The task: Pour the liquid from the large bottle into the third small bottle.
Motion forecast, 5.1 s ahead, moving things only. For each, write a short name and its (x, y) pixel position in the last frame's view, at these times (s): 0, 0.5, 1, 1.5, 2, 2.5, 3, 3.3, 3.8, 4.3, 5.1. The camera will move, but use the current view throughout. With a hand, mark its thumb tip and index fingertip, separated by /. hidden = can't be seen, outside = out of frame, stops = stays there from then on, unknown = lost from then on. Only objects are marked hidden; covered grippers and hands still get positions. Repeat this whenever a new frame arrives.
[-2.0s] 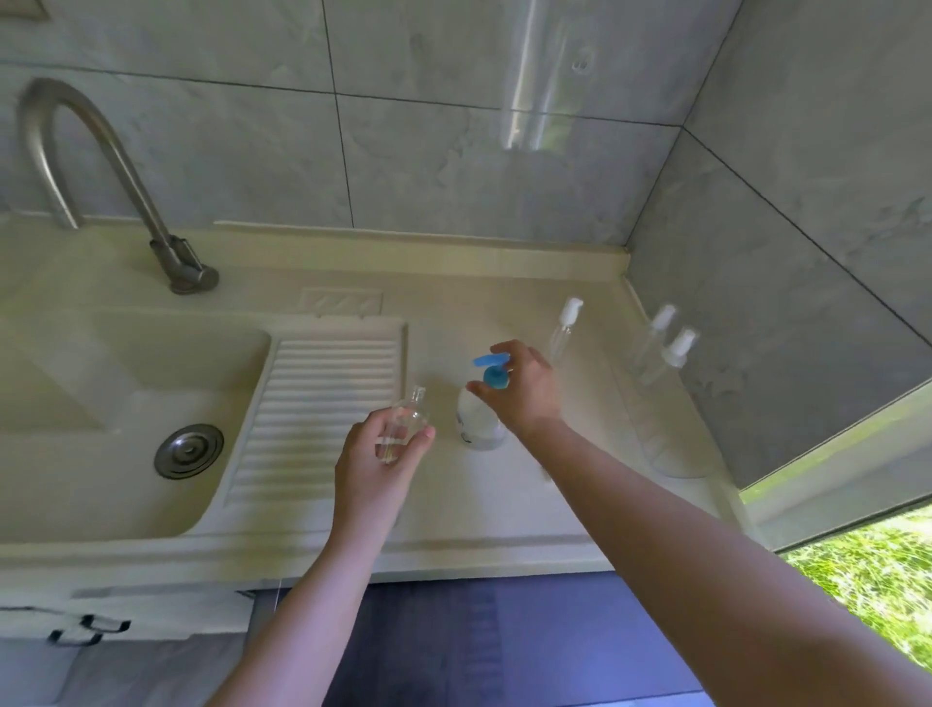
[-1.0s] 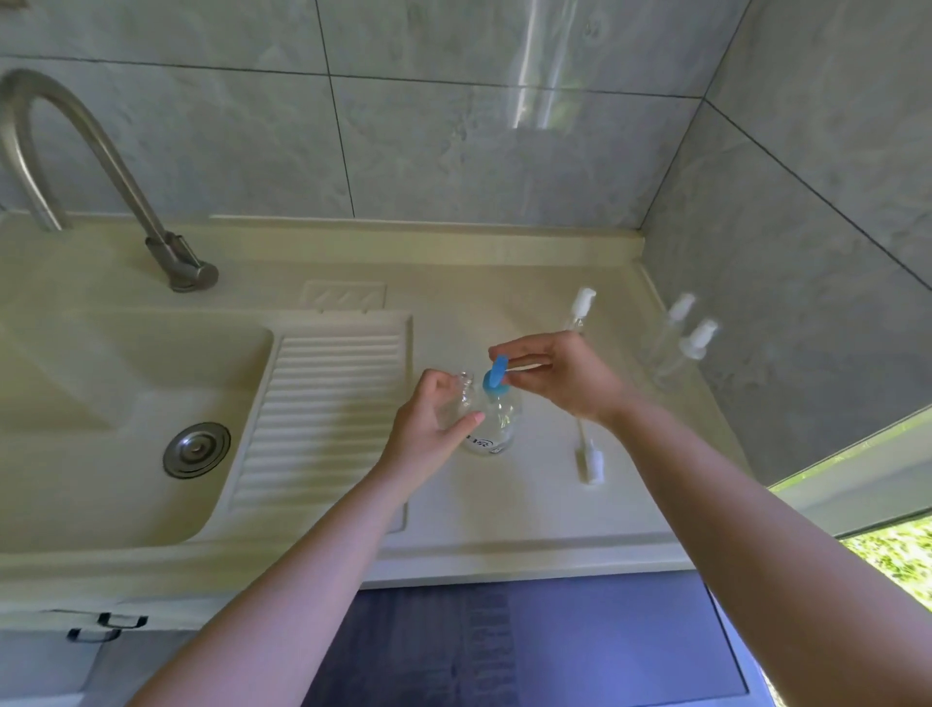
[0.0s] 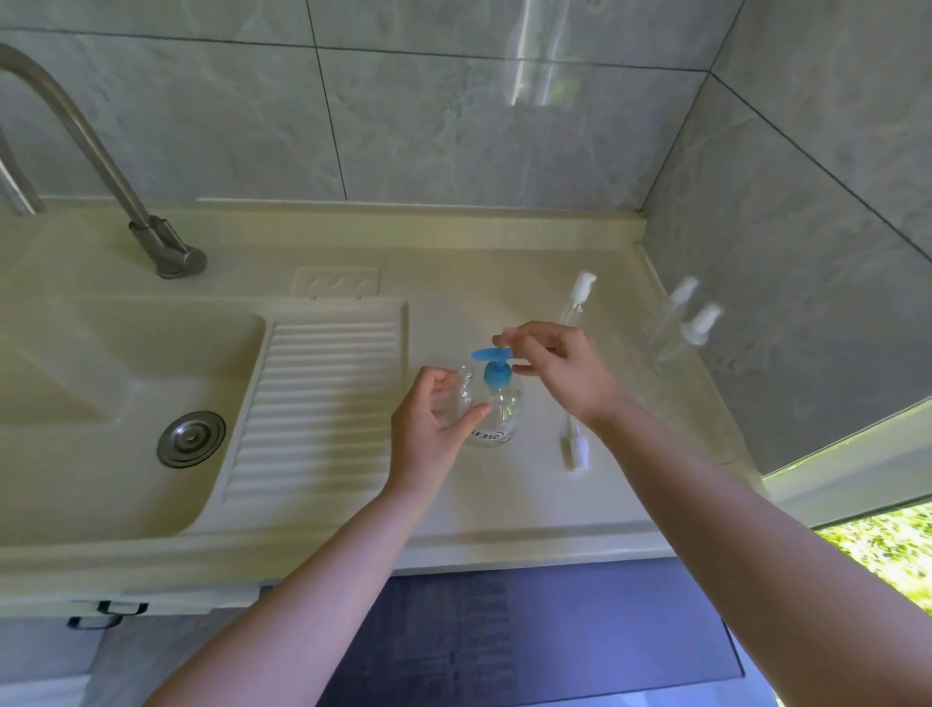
small clear plastic bottle: (451, 399) (447, 383) (449, 380) (447, 389) (449, 387) (445, 391) stops
left hand: (488, 405)/(455, 385) (472, 396)/(459, 349) (472, 394)/(462, 343) (472, 403)/(461, 352) (475, 401)/(464, 348) (472, 404)/(460, 351) stops
right hand: (509, 334)/(496, 348) (491, 315)/(473, 349) (483, 325)/(476, 350) (486, 333)/(476, 353) (488, 332)/(479, 352) (482, 326)/(474, 353) stops

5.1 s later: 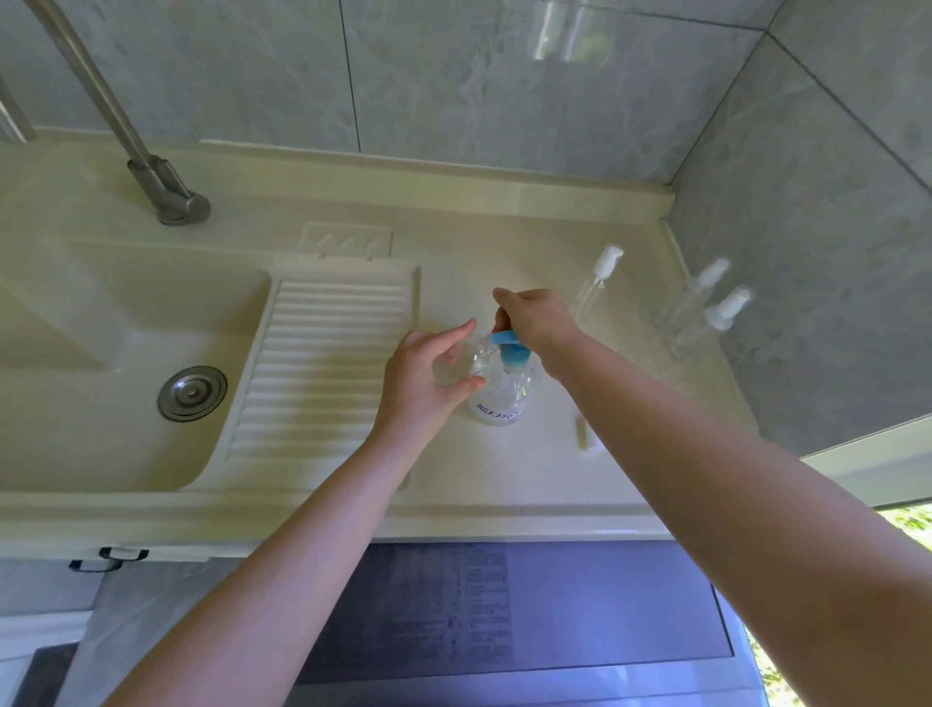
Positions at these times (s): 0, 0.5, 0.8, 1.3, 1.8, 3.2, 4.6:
left hand: (482, 380)/(472, 317) (484, 378)/(463, 340) stops

